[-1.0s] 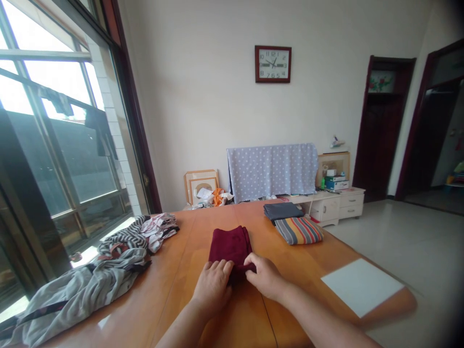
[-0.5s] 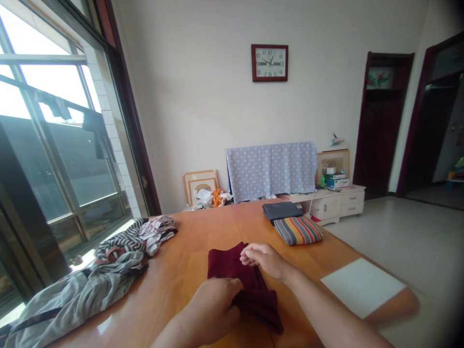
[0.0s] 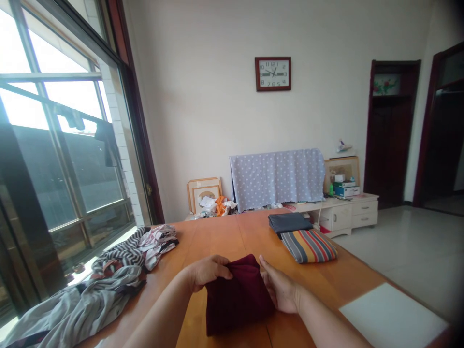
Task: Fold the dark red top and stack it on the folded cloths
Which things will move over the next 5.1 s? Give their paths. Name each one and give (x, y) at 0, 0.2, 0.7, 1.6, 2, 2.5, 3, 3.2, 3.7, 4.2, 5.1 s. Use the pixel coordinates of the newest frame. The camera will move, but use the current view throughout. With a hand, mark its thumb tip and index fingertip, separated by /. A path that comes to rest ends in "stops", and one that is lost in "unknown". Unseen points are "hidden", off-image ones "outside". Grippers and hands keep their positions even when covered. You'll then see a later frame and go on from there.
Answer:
dark red top: (238, 295) (238, 295) (239, 284) (243, 285) (247, 280) (236, 275) (236, 279) (231, 290) (229, 293) (237, 286) (235, 272)
left hand: (232, 282)/(234, 278) (233, 264)/(231, 272) (231, 262)/(229, 259) (231, 269)/(233, 265) (245, 284)/(238, 270) (240, 287)/(236, 270) (239, 287)/(232, 270) (217, 283)/(215, 273) (213, 307)/(208, 296) (227, 286)/(233, 275) (239, 285)/(238, 267)
right hand: (261, 261)/(253, 285) (259, 260)/(247, 283) (255, 274)/(249, 271) (254, 266)/(250, 270) (259, 264)/(260, 269) (240, 277)/(240, 265) (241, 280)/(244, 263) (241, 281)/(244, 264) (241, 282)/(245, 265) (241, 283)/(245, 265) (237, 275)/(241, 263)

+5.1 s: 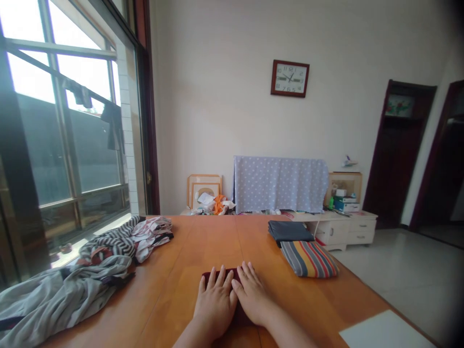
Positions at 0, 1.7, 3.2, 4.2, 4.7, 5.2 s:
dark red top: (232, 276) (234, 295) (316, 249) (318, 249) (315, 252) (314, 255)
left hand: (237, 292)/(236, 272) (220, 291)/(216, 284) (299, 240)/(289, 236) (305, 240)/(305, 236) (315, 250)/(307, 242) (314, 251)/(305, 242)
right hand: (235, 280)/(239, 267) (255, 293)/(258, 292) (333, 245)/(329, 242) (324, 236)/(318, 231) (314, 242)/(309, 238) (313, 243)/(310, 238)

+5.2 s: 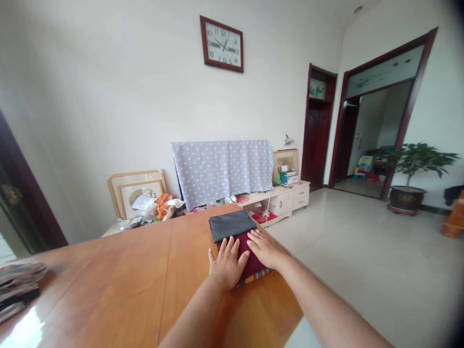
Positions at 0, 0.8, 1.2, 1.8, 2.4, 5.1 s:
heart-print top with black trim: (20, 286) (20, 286) (20, 286) (20, 286) (20, 286) (20, 311)
left hand: (248, 254)/(242, 242) (249, 272)/(233, 246) (211, 301)/(199, 277) outside outside outside
right hand: (248, 241)/(248, 233) (248, 243)/(249, 234) (247, 250)/(249, 235) outside/(198, 337) outside outside

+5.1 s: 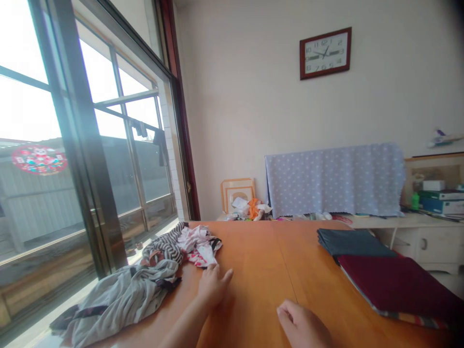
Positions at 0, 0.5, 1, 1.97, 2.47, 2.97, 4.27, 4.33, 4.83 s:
heart-print top with black trim: (200, 246) (249, 290) (249, 296) (276, 304) (269, 318) (264, 307) (277, 326) (279, 327) (279, 332)
left hand: (231, 272)/(223, 275) (260, 295)/(261, 300) (228, 282)/(229, 283) (238, 301)/(247, 303) (229, 303)/(247, 307) (238, 292)/(230, 277) (238, 295)/(237, 290) (252, 317)/(249, 302) (228, 285)/(231, 291)
right hand: (281, 310)/(288, 327) (295, 292)/(291, 305) (278, 313)/(280, 311) (321, 287)/(310, 283) (318, 274)/(307, 272) (295, 291)/(295, 275) (310, 282)/(305, 283) (301, 296)/(296, 291) (316, 284)/(309, 281)

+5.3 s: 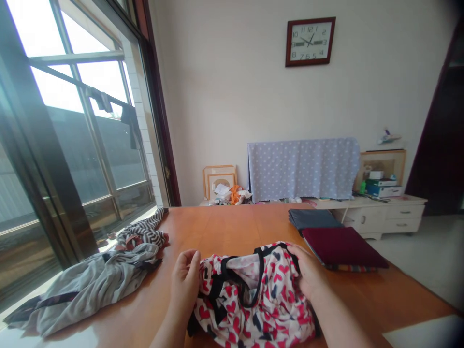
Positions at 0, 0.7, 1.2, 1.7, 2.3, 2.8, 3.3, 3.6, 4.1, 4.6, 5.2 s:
heart-print top with black trim: (253, 298) (254, 304) (247, 297) (247, 317) outside outside (237, 340) (232, 317) outside (240, 298) (224, 257)
left hand: (202, 253)/(201, 257) (225, 275)/(221, 271) (204, 253)/(204, 254) (197, 276)/(190, 267) (214, 323)/(219, 327) (255, 324)/(262, 279) (205, 257)/(206, 250) (173, 245)/(177, 229) (148, 268)/(80, 209) (212, 293)/(227, 268) (190, 260)/(190, 254)
right hand: (289, 248)/(286, 244) (275, 272)/(272, 260) (287, 253)/(283, 250) (300, 230)/(295, 223) (300, 231)/(288, 232) (269, 298)/(257, 263) outside (293, 280)/(290, 269) (357, 270)/(353, 221) (264, 268)/(263, 243) (259, 262)/(258, 263)

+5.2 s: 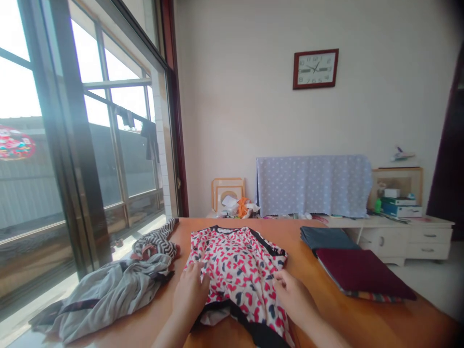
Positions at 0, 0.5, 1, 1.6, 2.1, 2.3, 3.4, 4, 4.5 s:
heart-print top with black trim: (239, 274) (237, 281) (238, 285) (238, 280) (240, 280) (236, 281) (242, 290) (240, 299) (241, 303)
left hand: (207, 275)/(206, 268) (203, 312)/(208, 305) (167, 298)/(171, 294) (220, 333)/(225, 323) (225, 337)/(231, 325) (225, 339)/(229, 315) (236, 341)/outside (168, 331)/(156, 323) (129, 339)/(134, 330)
right hand: (276, 283)/(274, 283) (285, 338)/(280, 329) (316, 287)/(310, 282) (317, 295)/(321, 278) (286, 343)/(285, 345) (294, 309)/(291, 322) (310, 301)/(311, 297) (314, 318)/(320, 321) (350, 321)/(347, 307)

